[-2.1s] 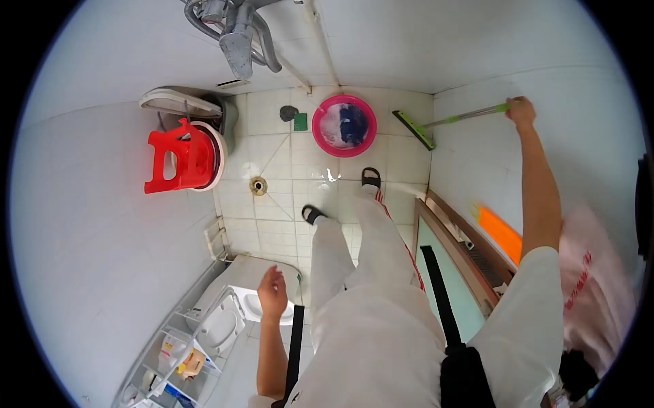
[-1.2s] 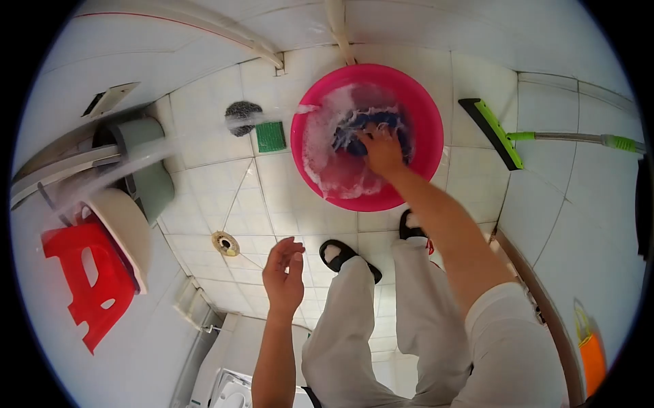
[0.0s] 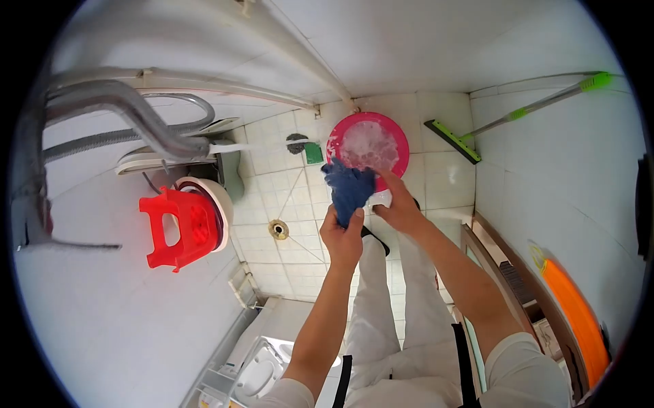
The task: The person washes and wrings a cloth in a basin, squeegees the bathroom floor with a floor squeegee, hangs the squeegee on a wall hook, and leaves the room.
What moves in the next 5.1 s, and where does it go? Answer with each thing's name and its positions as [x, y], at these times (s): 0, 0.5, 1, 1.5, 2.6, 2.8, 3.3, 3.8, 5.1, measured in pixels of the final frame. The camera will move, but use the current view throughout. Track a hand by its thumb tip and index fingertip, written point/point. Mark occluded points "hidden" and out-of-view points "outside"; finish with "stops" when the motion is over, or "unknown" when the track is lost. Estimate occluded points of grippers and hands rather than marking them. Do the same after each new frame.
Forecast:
blue cloth: [348, 188] [305, 212] [351, 156] [357, 147] [370, 190] [359, 213] [357, 196] [341, 222] [351, 185]
left hand: [357, 210]/[354, 210] [282, 221]/[278, 223] [340, 168]/[334, 166] [333, 190]/[333, 186] [336, 186]/[366, 176] [329, 190]/[363, 184] [357, 203]/[346, 192] [320, 199]/[344, 186] [319, 170]/[335, 168]
right hand: [376, 200]/[376, 179] [355, 210]/[355, 208] [379, 159]/[382, 158] [361, 160]/[357, 147] [381, 180]/[366, 171] [366, 221]/[363, 192] [385, 187]/[372, 174] [354, 227]/[352, 195] [385, 171]/[381, 163]

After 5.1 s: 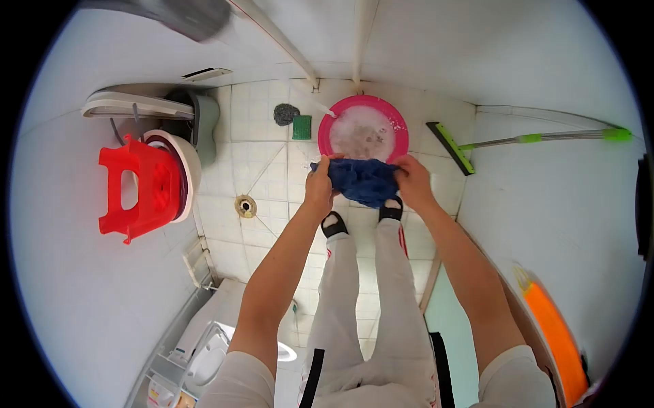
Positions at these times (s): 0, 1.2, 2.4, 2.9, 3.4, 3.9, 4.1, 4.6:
blue cloth: [363, 181] [359, 147] [352, 143] [361, 144] [356, 157] [344, 140] [347, 151] [358, 141]
left hand: [325, 156]/[343, 157] [347, 157]/[347, 153] [343, 153]/[343, 153] [346, 146]/[353, 144] [347, 146]/[351, 140] [347, 147]/[340, 155] [337, 152]/[335, 155] [345, 148]/[348, 145]
right hand: [397, 172]/[395, 163] [362, 155]/[360, 148] [354, 140]/[354, 127] [357, 127]/[364, 123] [353, 155]/[355, 149] [349, 132]/[355, 118] [350, 150]/[348, 142] [351, 122]/[359, 112]

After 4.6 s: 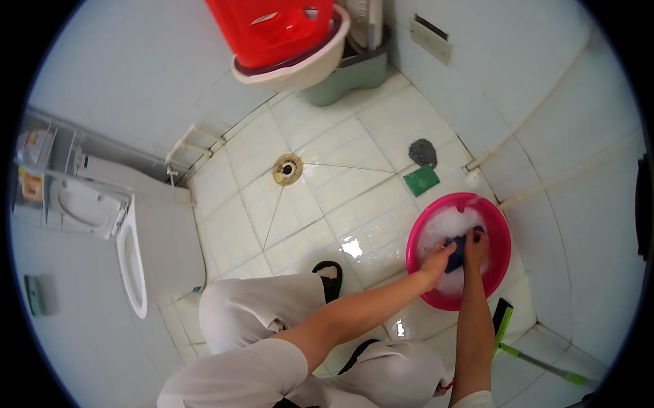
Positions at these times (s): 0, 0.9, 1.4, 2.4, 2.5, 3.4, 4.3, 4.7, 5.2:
blue cloth: [457, 252] [456, 237] [452, 250] [452, 253] [455, 248] [541, 265] hidden hidden hidden
left hand: [451, 243]/[450, 244] [447, 246]/[434, 243] [441, 244]/[440, 248] [448, 256]/[443, 250] [435, 251]/[429, 244] [482, 240]/[483, 236] unknown
right hand: [468, 230]/[479, 231] [460, 239]/[485, 236] [454, 251]/[466, 247] [465, 242]/[470, 241] [459, 245]/[473, 239] [601, 274]/[610, 243] unknown

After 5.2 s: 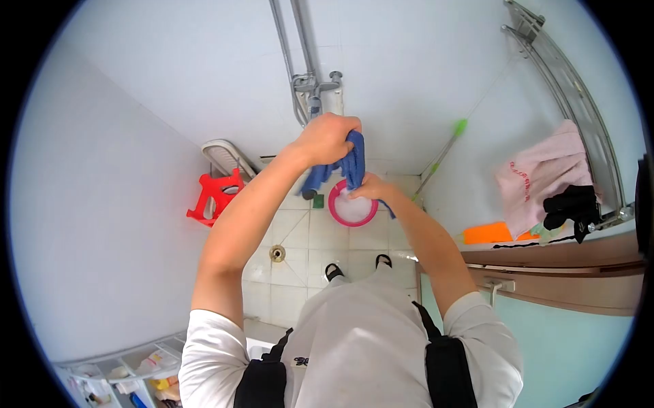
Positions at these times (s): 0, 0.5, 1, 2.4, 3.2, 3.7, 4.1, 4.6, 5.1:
blue cloth: [347, 163] [292, 179] [282, 144] [287, 212] [275, 226] [270, 227] [262, 231] [273, 228] [262, 232]
left hand: [348, 142]/[351, 133] [289, 185]/[283, 168] [321, 171]/[320, 160] [296, 209]/[287, 213] [275, 225]/[281, 222] [278, 228]/[272, 232] [259, 235]/[264, 227] [281, 228]/[277, 234] [255, 235]/[262, 226]
right hand: [352, 196]/[352, 187] [296, 170]/[290, 143] [241, 120]/[224, 102] [280, 205]/[282, 205] [260, 219]/[262, 221] [257, 225]/[261, 222] [252, 221]/[252, 226] [266, 228]/[266, 222] [251, 219]/[249, 223]

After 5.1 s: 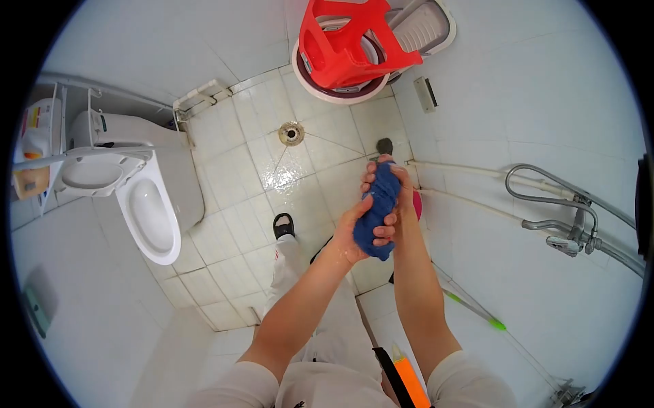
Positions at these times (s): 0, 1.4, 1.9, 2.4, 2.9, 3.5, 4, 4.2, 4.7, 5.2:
blue cloth: [379, 207] [369, 214] [382, 224] [391, 221] [375, 212] [405, 238] [370, 183] [368, 213] [433, 250] [375, 212]
left hand: [371, 195]/[394, 204] [376, 227]/[367, 221] [390, 227]/[393, 228] [400, 233]/[397, 232] [388, 221]/[374, 208] [406, 249]/[411, 247] [376, 213]/[366, 207] [379, 220]/[368, 204] [416, 251]/[440, 252] [386, 225]/[380, 229]
right hand: [395, 166]/[382, 158] [371, 187]/[374, 183] [412, 186]/[394, 183] [394, 189]/[391, 182] [376, 183]/[378, 177] [409, 206]/[415, 208] [367, 181]/[371, 182] [368, 187]/[370, 186] [453, 219]/[447, 213] [371, 183]/[375, 180]

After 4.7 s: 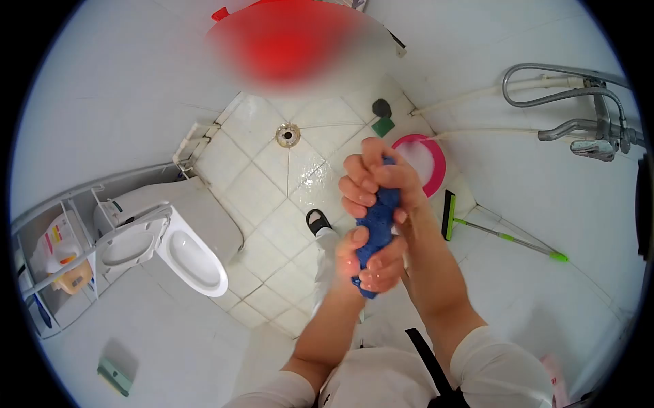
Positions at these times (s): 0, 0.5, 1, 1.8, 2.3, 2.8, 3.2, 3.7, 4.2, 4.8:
blue cloth: [378, 221] [347, 189] [358, 194] [359, 211] [360, 192] [360, 178] [409, 201] [462, 236] [545, 234] [618, 151]
left hand: [359, 228]/[396, 219] [367, 196]/[363, 202] [369, 203]/[362, 194] [376, 217]/[371, 221] [358, 189]/[352, 196] [360, 194]/[345, 175] [393, 199]/[393, 195] [493, 237]/[489, 232] unknown
right hand: [387, 175]/[381, 169] [328, 162]/[332, 157] [342, 164]/[346, 159] [329, 171]/[344, 190] [323, 156]/[328, 164] [372, 165]/[368, 164] [422, 195]/[417, 178] [449, 239]/[450, 223] [502, 241]/[510, 220] [624, 174]/[633, 166]

